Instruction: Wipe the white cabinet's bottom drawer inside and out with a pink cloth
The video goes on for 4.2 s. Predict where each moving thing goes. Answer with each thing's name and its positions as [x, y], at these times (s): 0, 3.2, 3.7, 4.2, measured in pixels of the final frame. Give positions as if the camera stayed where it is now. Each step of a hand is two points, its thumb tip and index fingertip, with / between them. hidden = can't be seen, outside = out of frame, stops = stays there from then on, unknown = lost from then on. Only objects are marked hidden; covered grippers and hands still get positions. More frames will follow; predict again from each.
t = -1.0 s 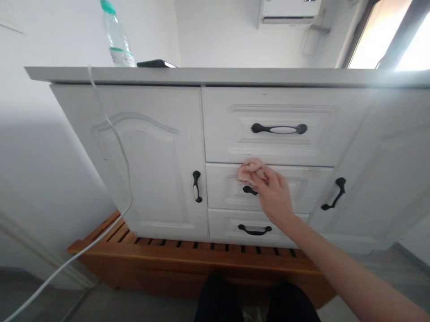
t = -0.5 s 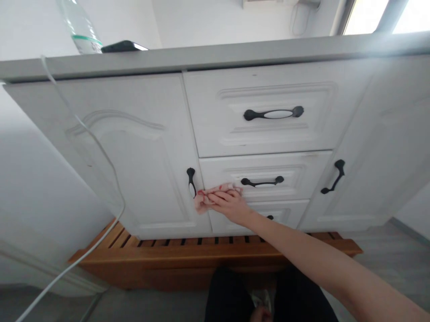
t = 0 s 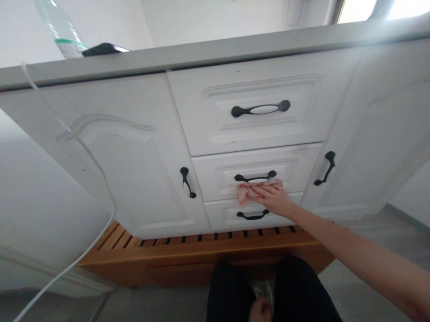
pink patterned cloth: [254, 191] hidden [232, 214] [215, 217]
white bottom drawer with black handle: [251, 214] hidden [269, 259] [266, 262]

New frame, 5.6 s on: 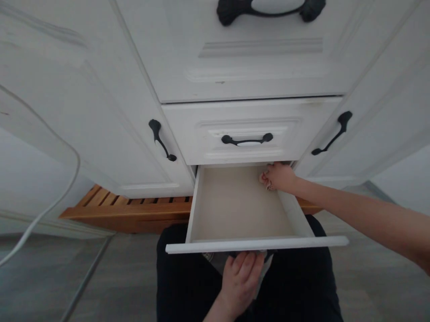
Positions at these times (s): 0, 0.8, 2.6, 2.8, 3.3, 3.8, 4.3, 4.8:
pink patterned cloth: [267, 179] [210, 171] [244, 172] [253, 189] [242, 218] [203, 217] [163, 236] [237, 279]
left hand: [253, 268]/[261, 256] [254, 263]/[261, 255] [257, 263]/[262, 256] [258, 261]/[262, 257] [257, 265]/[262, 257] [260, 260]/[264, 256] [259, 260]/[263, 257] unknown
right hand: [268, 185]/[268, 182] [213, 169]/[206, 164] [246, 170]/[239, 167] [261, 193]/[251, 188] [251, 233]/[237, 210] [195, 222]/[195, 216] [188, 244]/[177, 237] [250, 256]/[245, 276]

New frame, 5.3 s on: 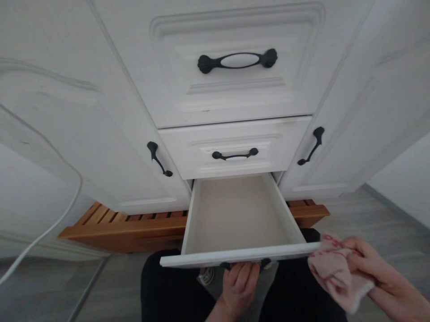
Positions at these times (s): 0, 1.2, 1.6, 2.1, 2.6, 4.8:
pink patterned cloth: [338, 273] [213, 183] [190, 190] [214, 189] [239, 188] [258, 228]
white bottom drawer with black handle: [241, 228] [235, 190] stops
left hand: [249, 272]/[257, 265] [239, 297]/[242, 285] [235, 280]/[239, 275] [240, 280]/[244, 276] [237, 279]/[239, 278] [247, 274]/[246, 267]
right hand: [338, 274]/[335, 273] [222, 190]/[216, 185] [185, 197]/[180, 196] unknown

